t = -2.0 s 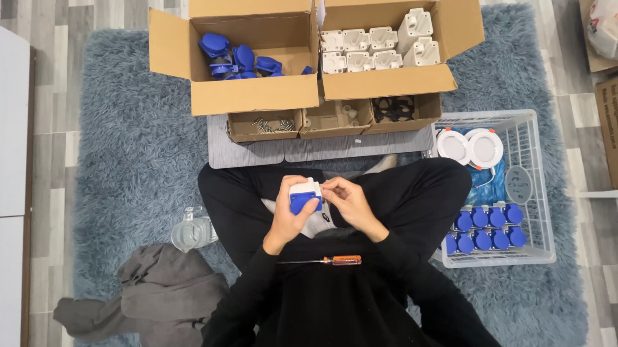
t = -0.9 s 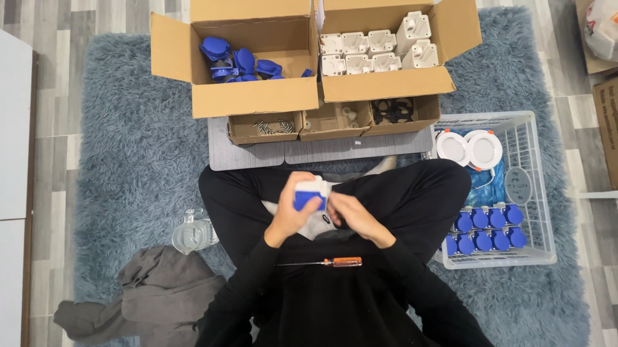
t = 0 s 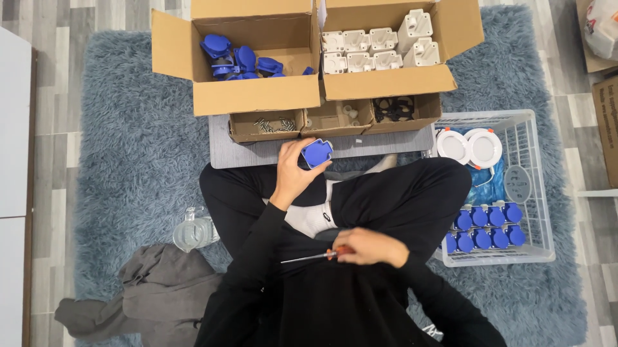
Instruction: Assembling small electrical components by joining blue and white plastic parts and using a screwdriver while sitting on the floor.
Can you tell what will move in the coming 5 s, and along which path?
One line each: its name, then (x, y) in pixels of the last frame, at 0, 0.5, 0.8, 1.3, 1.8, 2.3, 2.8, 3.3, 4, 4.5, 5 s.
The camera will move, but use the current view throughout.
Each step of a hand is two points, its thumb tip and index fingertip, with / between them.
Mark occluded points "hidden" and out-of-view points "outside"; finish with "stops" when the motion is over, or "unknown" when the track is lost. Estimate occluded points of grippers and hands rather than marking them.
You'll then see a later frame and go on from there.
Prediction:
orange-handled screwdriver: (325, 254) (360, 157) (322, 123) (311, 124) (333, 118) (345, 116) (349, 117) (359, 117) (358, 118) (337, 122) (334, 125)
small metal screw: hidden hidden hidden hidden (269, 126) (274, 124) (279, 123) (299, 137) (329, 144) (323, 146) (322, 149)
left hand: (329, 164)/(313, 140) (330, 163)/(313, 139) (333, 161)/(313, 139) (334, 162)/(310, 138) (276, 136)/(260, 120) (274, 127)/(275, 120) (276, 125)/(278, 119) (299, 142)/(297, 131) (324, 162)/(316, 142) (322, 157)/(313, 143) (324, 155)/(312, 145)
right hand: (340, 262)/(337, 253) (388, 159)/(409, 135) (340, 126)/(355, 111) (317, 126)/(325, 107) (360, 112)/(375, 93) (379, 109)/(394, 91) (384, 111)/(401, 94) (384, 111)/(413, 76) (368, 111)/(381, 76) (340, 125)/(341, 84) (349, 127)/(330, 87)

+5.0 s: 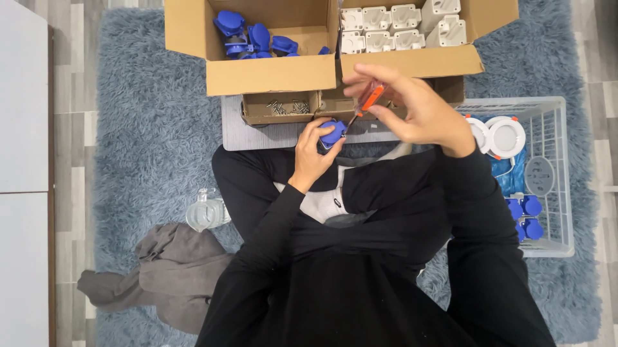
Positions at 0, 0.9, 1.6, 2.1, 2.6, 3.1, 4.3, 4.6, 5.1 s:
right hand: (374, 112)/(357, 68) (353, 114)/(350, 77) (348, 115)/(346, 82) (365, 115)/(345, 78) (351, 119)/(345, 76) (341, 112)/(343, 78) (364, 119)/(344, 84) (343, 117)/(340, 88) (365, 122)/(344, 86)

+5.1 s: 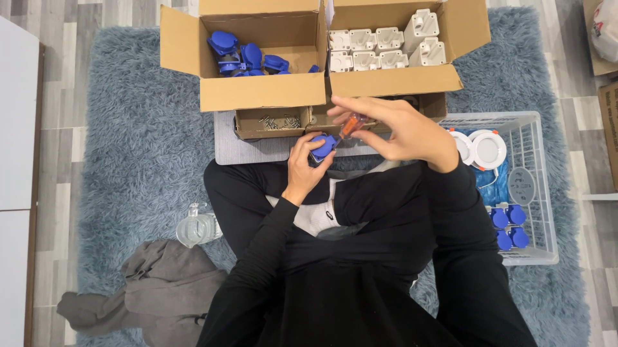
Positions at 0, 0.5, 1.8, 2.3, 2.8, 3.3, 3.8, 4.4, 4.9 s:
orange-handled screwdriver: (348, 129) (342, 127) (350, 116) (319, 114) (330, 113) (356, 113) (359, 123) (364, 129) (377, 133)
small metal screw: hidden hidden hidden hidden (282, 112) (285, 114) (289, 120) (292, 131) (307, 143)
left hand: (334, 152)/(324, 141) (335, 152)/(325, 141) (335, 152)/(325, 141) (332, 158)/(326, 139) (338, 159)/(321, 139) (287, 123)/(276, 110) (288, 123)/(287, 115) (290, 131)/(294, 125) (308, 143)/(308, 140)
right hand: (354, 132)/(334, 99) (330, 126)/(327, 94) (367, 112)/(399, 87) (322, 121)/(331, 109) (343, 117)/(357, 106) (385, 113)/(405, 103) (387, 122)/(406, 113) (393, 128)/(413, 119) (400, 133)/(426, 111)

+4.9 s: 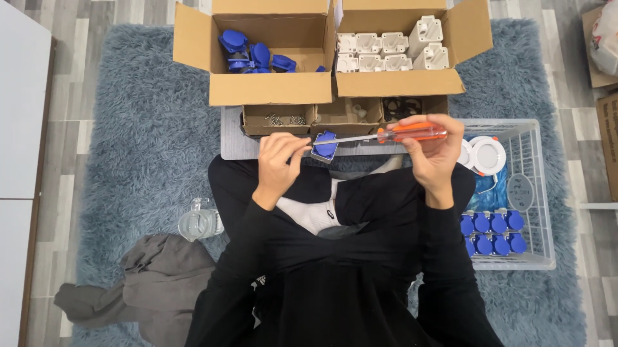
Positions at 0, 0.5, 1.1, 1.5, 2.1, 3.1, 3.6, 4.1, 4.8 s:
blue and white socket assembly: (324, 147) (322, 133) (324, 143) stops
orange-handled screwdriver: (380, 136) (384, 120) (364, 133) (352, 135) (350, 133) (347, 133) (344, 140) (347, 138) (346, 135)
small metal screw: (310, 144) (333, 138) (330, 150) (329, 150) hidden hidden hidden hidden hidden
left hand: (311, 144)/(311, 141) (328, 155)/(324, 126) (336, 158)/(327, 137) stops
right hand: (402, 137)/(428, 116) (401, 116)/(432, 84) (378, 135)/(396, 101) (356, 137)/(364, 108) (362, 137)/(349, 106) (344, 136)/(342, 111) (352, 142)/(334, 111) (334, 137)/(338, 105) (334, 132)/(334, 108)

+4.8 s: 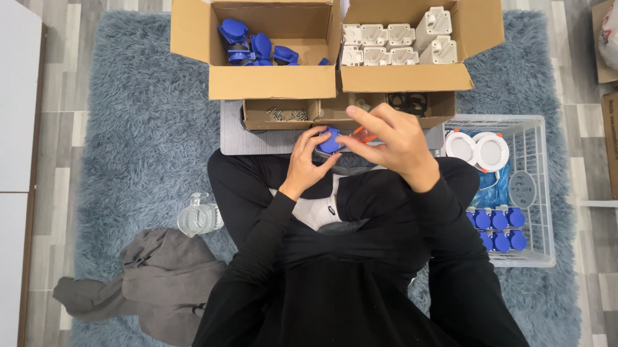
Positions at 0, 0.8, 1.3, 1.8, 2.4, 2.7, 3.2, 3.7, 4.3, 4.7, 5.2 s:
right hand: (343, 133)/(346, 109) (342, 136)/(346, 107) (361, 145)/(349, 110) (347, 146)/(347, 112) (346, 140)/(348, 110) (365, 145)/(352, 112) (344, 140)/(352, 109) (356, 144)/(350, 118) (356, 145)/(347, 113) (341, 143)/(348, 115) (352, 146)/(348, 120)

